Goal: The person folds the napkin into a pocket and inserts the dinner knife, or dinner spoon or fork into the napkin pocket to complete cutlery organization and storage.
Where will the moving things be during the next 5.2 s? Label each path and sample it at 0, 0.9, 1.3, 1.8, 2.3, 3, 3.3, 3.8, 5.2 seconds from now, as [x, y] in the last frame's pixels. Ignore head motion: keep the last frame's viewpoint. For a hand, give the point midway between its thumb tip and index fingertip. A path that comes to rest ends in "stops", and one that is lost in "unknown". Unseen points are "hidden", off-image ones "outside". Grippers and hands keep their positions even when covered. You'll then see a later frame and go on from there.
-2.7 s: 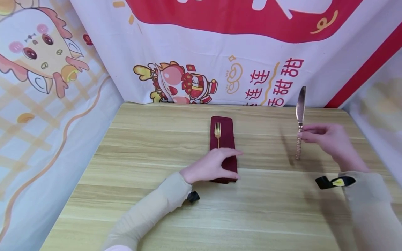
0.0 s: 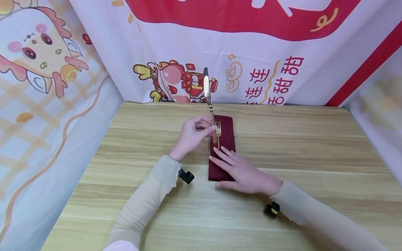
rose-gold dinner knife: [210, 105] [221, 110] [223, 114] [223, 117] [220, 114] [223, 119] [225, 120] [224, 118] [224, 137]
left hand: [212, 126] [221, 126] [222, 129] [221, 131] [220, 129] [223, 137] [225, 131] [222, 121] [222, 139]

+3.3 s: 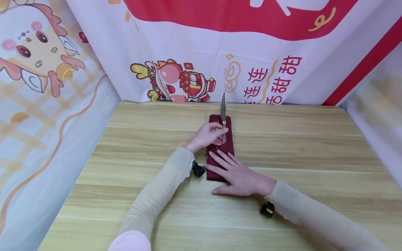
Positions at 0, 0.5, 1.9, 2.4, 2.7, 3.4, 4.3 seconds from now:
rose-gold dinner knife: [224, 119] [222, 118] [223, 137] [223, 136] [223, 138] [224, 141] [224, 141]
left hand: [223, 130] [220, 121] [220, 139] [221, 134] [219, 126] [220, 131] [211, 119]

